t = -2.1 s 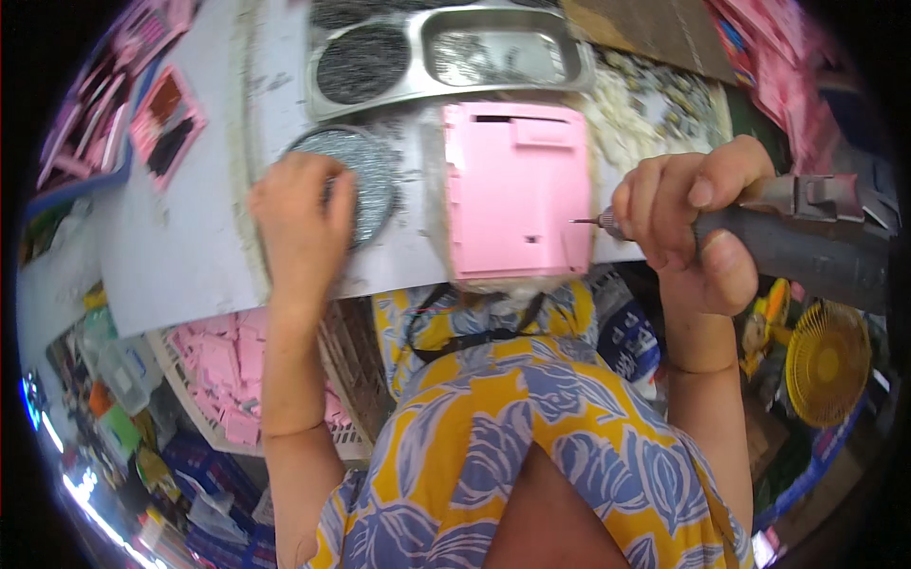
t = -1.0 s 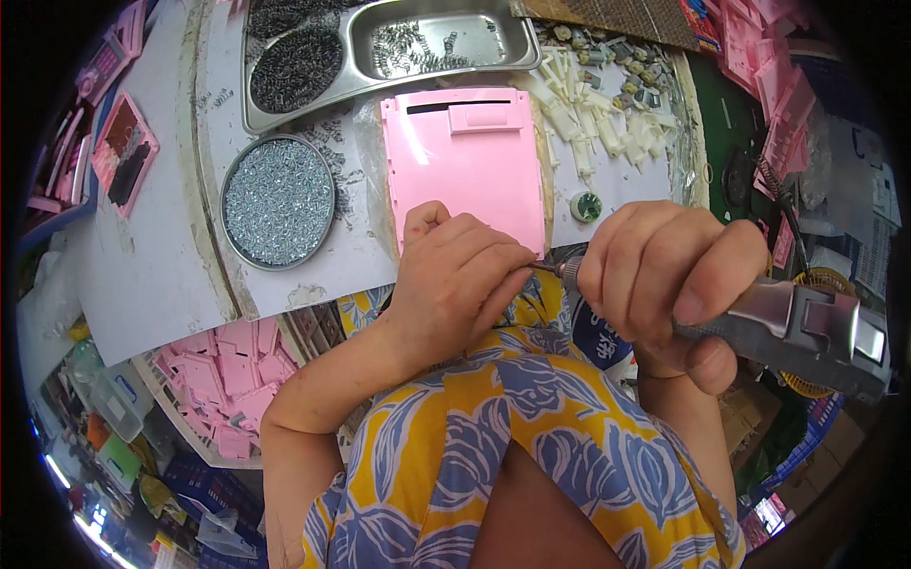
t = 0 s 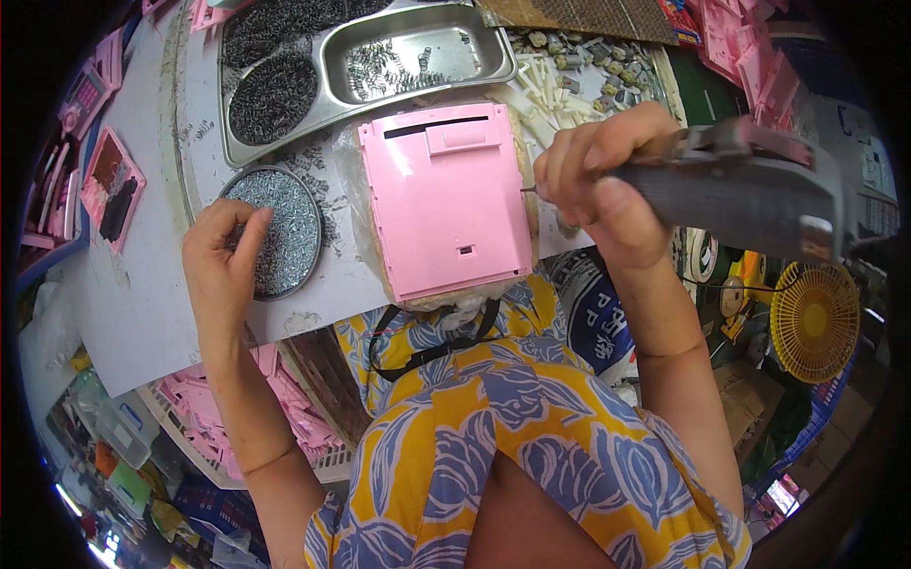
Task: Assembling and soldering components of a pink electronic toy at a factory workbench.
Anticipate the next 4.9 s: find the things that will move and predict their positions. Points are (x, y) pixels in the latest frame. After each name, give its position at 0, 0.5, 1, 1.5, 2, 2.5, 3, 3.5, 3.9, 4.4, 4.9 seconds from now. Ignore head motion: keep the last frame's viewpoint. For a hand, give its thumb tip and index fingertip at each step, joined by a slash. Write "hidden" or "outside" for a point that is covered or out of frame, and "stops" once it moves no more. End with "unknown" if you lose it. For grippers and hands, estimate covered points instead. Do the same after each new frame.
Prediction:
gray electric screwdriver: (705, 188) (763, 250) (782, 239) (692, 55) (704, 67) outside outside (259, 173) (289, 172) (339, 119) (325, 106)
left hand: (264, 214)/(254, 229) (482, 258)/(493, 241) (499, 253)/(508, 237) (468, 209)/(447, 215) (467, 202)/(463, 192) (322, 201)/(304, 189) (274, 214)/(264, 222) (395, 249)/(377, 236) (363, 226)/(343, 219) (300, 213)/(285, 213) (292, 217)/(282, 218)
right hand: (598, 193)/(603, 153) (797, 332)/(767, 236) (800, 333)/(766, 243) (600, 52)/(587, 23) (691, 75)/(616, 11) (415, 37)/(379, 15) (303, 76)/(313, 58) (298, 296)/(321, 163) (280, 239)/(319, 141) (292, 217)/(329, 162) (284, 205)/(289, 132)

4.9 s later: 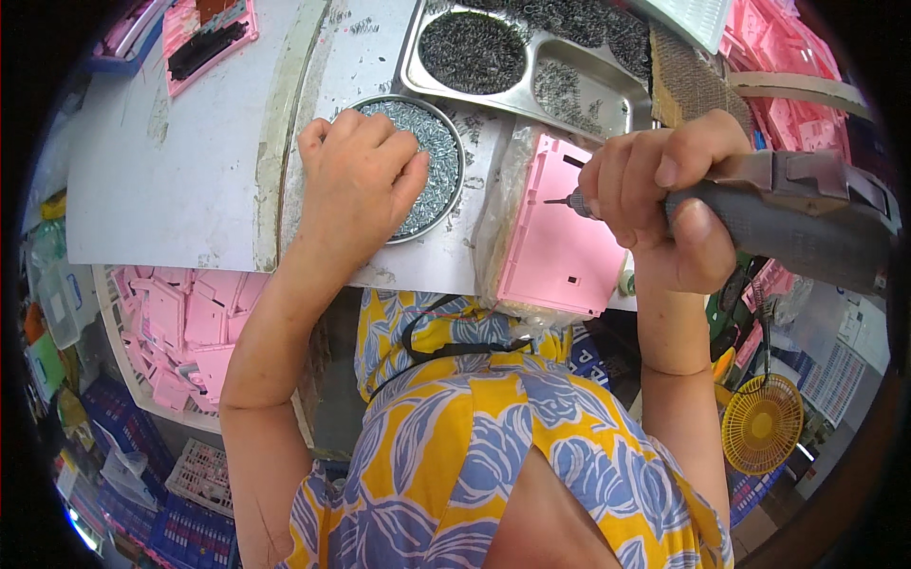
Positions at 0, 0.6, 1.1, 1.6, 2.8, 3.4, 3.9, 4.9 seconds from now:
gray electric screwdriver: (754, 216) (745, 314) (694, 342) (805, 354) (763, 163) stops
closed pink toy panel: (565, 230) (565, 230) (565, 230) (586, 236) hidden hidden hidden hidden
open pink housing with circuit board: (209, 36) (209, 36) (209, 36) (209, 36) (205, 7) (598, 302) (555, 229) (561, 228)
left hand: (418, 166)/(408, 161) (509, 277)/(516, 266) (448, 236)/(480, 198) (630, 192)/(634, 171) (255, 27)/(189, 15) (510, 327)/(536, 317) (494, 304)/(520, 295) (515, 316)/(526, 307)
right hand: (682, 220)/(676, 165) (707, 402)/(700, 313) (551, 366)/(573, 345) (801, 478)/(809, 415) (759, 241)/(817, 188) (656, 242)/(586, 224) (603, 257)/(612, 248) (554, 327)/(560, 299)

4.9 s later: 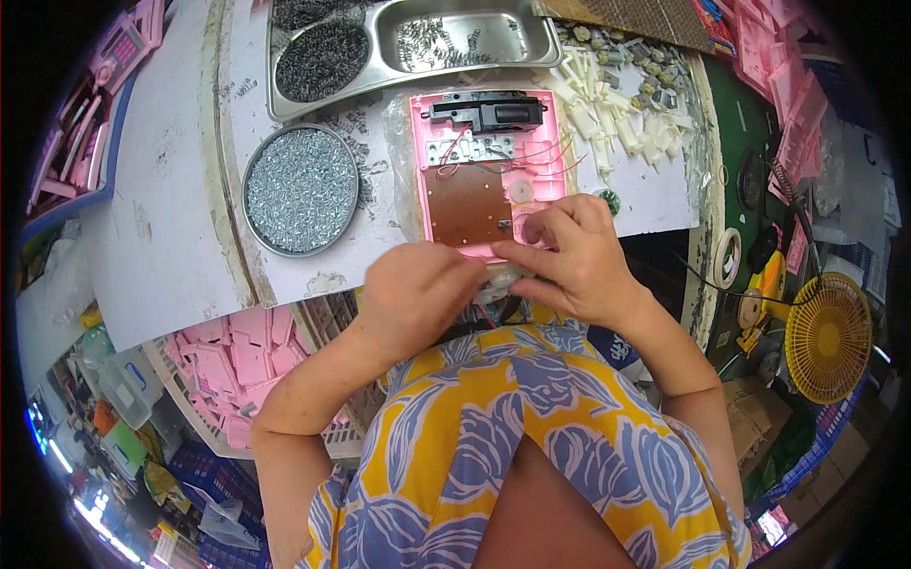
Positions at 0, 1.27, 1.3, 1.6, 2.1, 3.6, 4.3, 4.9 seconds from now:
black round wheel: hidden outside outside outside (525, 227) stops
white plastic latch: hidden hidden hidden hidden hidden (611, 108) (599, 141) (583, 184)
left hand: (471, 282)/(473, 270) (454, 284)/(451, 268) (454, 284)/(452, 268) (450, 284)/(443, 270) (439, 279)/(442, 261) (494, 38)/(484, 24) (424, 85)/(383, 133) (518, 232)/(526, 222)
right hand: (520, 281)/(514, 249) outside outside outside (537, 242)/(542, 225) (595, 57)/(575, 61) (546, 47)/(538, 41) (536, 168)/(546, 143)

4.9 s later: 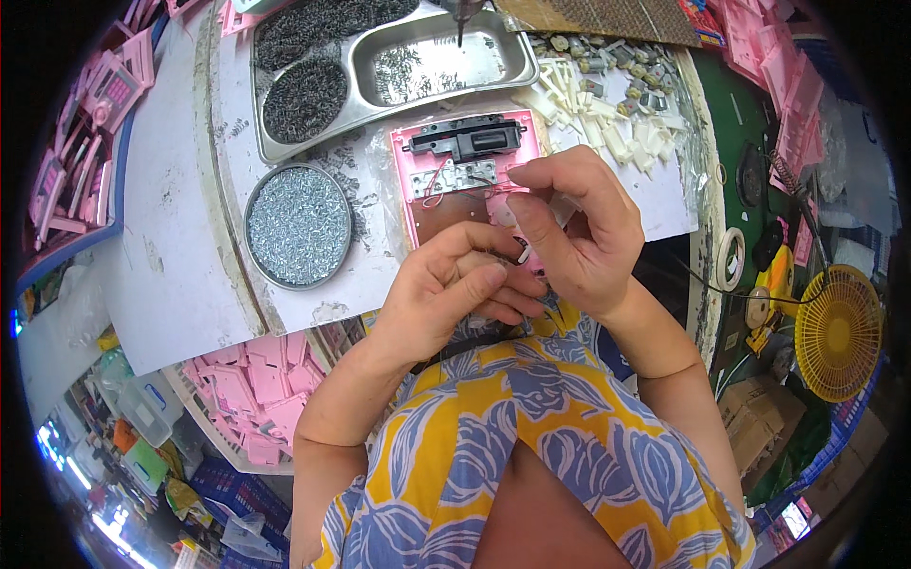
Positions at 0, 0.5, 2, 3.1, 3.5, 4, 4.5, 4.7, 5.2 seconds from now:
white plastic latch: (558, 211) (517, 264) (519, 215) hidden hidden (523, 214) stops
small silver motor: hidden hidden hidden (582, 168) (605, 232) (665, 181) (605, 212) (600, 219) (559, 247)
left hand: (501, 261)/(512, 246) (491, 274)/(507, 271) (509, 301)/(507, 243) (582, 195)/(573, 179) (599, 257)/(583, 245) (564, 24)/(543, 10) (596, 13)/(576, 2) (543, 134)/(552, 117) (522, 276)/(524, 234)
right hand: (511, 198)/(517, 173) (552, 275)/(522, 232) (541, 227)/(540, 206) (585, 198)/(608, 160) (619, 242)/(617, 222) (674, 193)/(670, 181) (612, 234)/(603, 200) (603, 231)/(598, 200) (559, 276)/(548, 213)

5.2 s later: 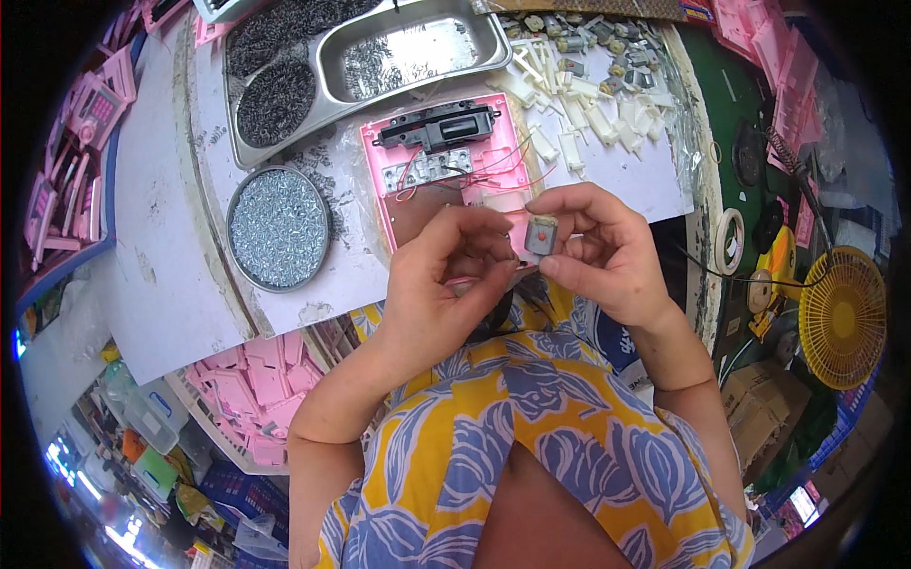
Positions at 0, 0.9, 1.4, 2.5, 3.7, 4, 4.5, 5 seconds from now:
small silver motor: (541, 235) (523, 262) (575, 225) (514, 156) (473, 158) (477, 163) hidden hidden
left hand: (505, 267)/(504, 223) (503, 279)/(495, 263) (490, 215)/(485, 168) (421, 188)/(414, 180) (455, 163)/(449, 139) (465, 192)/(461, 167) (444, 180)/(430, 173) (451, 211)/(445, 206)
right hand: (542, 265)/(527, 200) (530, 284)/(533, 256) (570, 248)/(582, 220) (525, 168)/(528, 138) (480, 175)/(477, 158) (497, 175)/(501, 165) (478, 174)/(476, 164) (486, 174)/(488, 164)

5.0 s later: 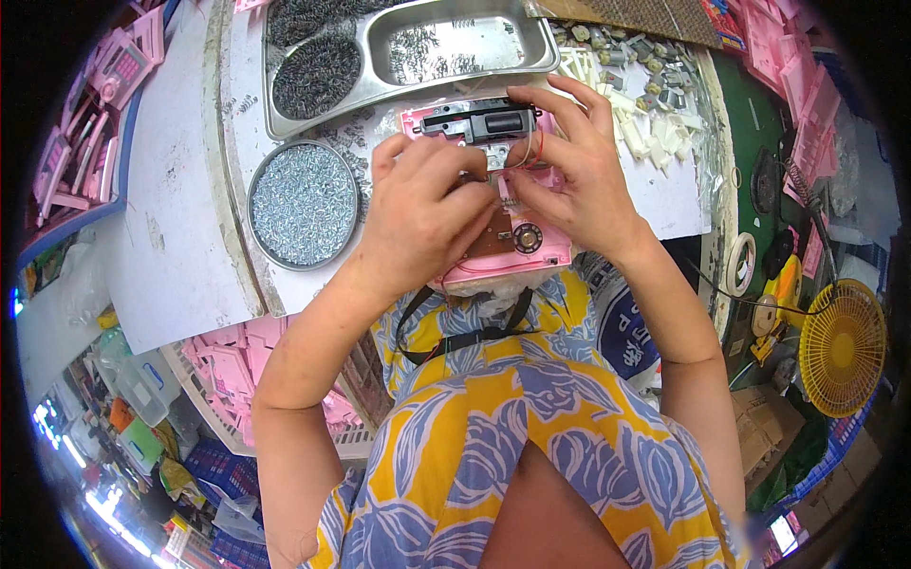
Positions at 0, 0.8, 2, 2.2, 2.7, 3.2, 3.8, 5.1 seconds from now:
small silver motor: hidden (527, 163) (545, 153) stops
black-handled soldering iron: hidden hidden (828, 262) (829, 282) (650, 231) (636, 237) (664, 228) (641, 221)
left hand: (485, 205)/(480, 199) (442, 187)/(434, 177) (520, 185)/(518, 176) (517, 174)/(511, 163) (520, 172)/(519, 160) (523, 173)/(523, 159) (525, 172)/(521, 159) (532, 170)/(527, 155)
right hand: (522, 173)/(526, 163) (538, 168)/(536, 161) (822, 228)/(818, 228) (832, 302)/(820, 307) (624, 235)/(643, 211) (609, 238)/(632, 213) (644, 230)/(668, 208) (613, 223)/(635, 196)

